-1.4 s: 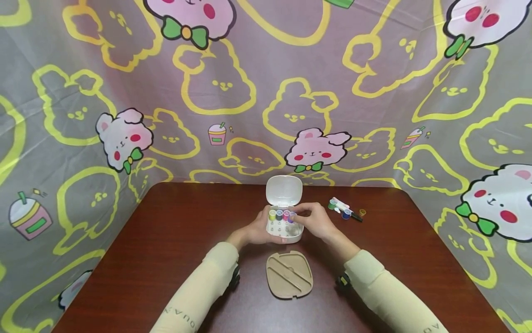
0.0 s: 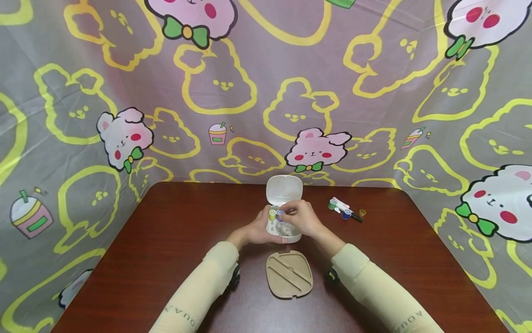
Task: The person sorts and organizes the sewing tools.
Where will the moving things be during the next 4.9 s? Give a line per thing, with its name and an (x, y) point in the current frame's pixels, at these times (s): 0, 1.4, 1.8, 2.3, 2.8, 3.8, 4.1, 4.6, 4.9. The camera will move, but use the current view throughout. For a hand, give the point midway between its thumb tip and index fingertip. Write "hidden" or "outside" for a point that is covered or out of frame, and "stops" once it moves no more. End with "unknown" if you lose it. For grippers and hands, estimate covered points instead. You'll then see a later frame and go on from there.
right hand: (279, 214) (273, 218) (274, 219) stops

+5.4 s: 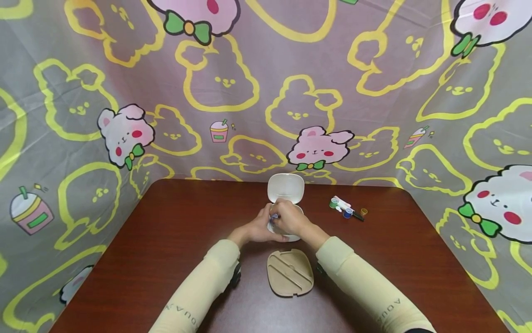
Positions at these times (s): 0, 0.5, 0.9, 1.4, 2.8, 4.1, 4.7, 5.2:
right hand: (274, 222) (274, 220) (279, 217) (284, 217) (297, 217) (322, 214) (333, 208) (342, 207)

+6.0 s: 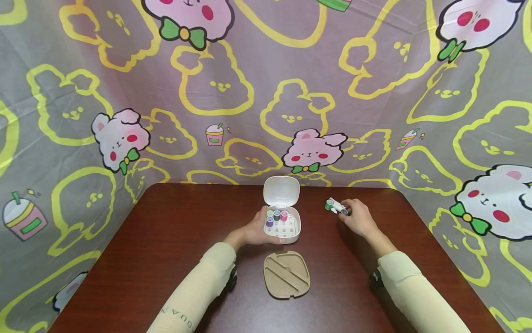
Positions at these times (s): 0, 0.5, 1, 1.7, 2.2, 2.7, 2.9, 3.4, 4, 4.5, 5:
blue thread spool: (342, 215) (341, 215) (339, 216) (336, 218) (335, 217) (332, 216) (330, 214) (326, 212) (321, 211) (319, 211) (316, 212)
right hand: (341, 210) (339, 212) (340, 212) (337, 215) (335, 215) (333, 212) (331, 211) (326, 210) (320, 208) (318, 208) (316, 208)

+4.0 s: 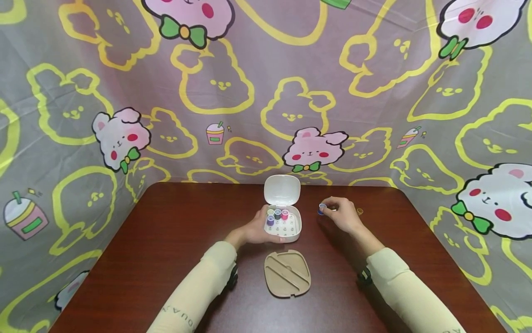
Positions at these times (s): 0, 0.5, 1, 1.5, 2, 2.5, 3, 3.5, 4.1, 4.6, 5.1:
blue thread spool: (322, 210) (319, 210) (316, 211) (312, 211) (307, 210) (302, 210) (298, 211) (294, 212) (291, 212) (287, 212) (285, 213)
right hand: (321, 207) (319, 207) (316, 207) (312, 208) (307, 207) (302, 208) (297, 209) (294, 208) (290, 209) (286, 210) (284, 211)

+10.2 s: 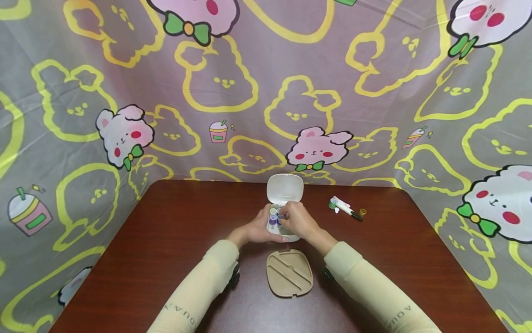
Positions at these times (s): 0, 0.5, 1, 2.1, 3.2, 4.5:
right hand: (279, 219) (279, 219) (284, 219) (296, 216) (312, 212) (329, 201)

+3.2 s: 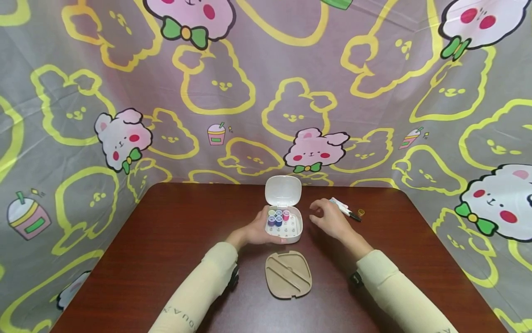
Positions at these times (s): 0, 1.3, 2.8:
right hand: (310, 213) (327, 202) (327, 202)

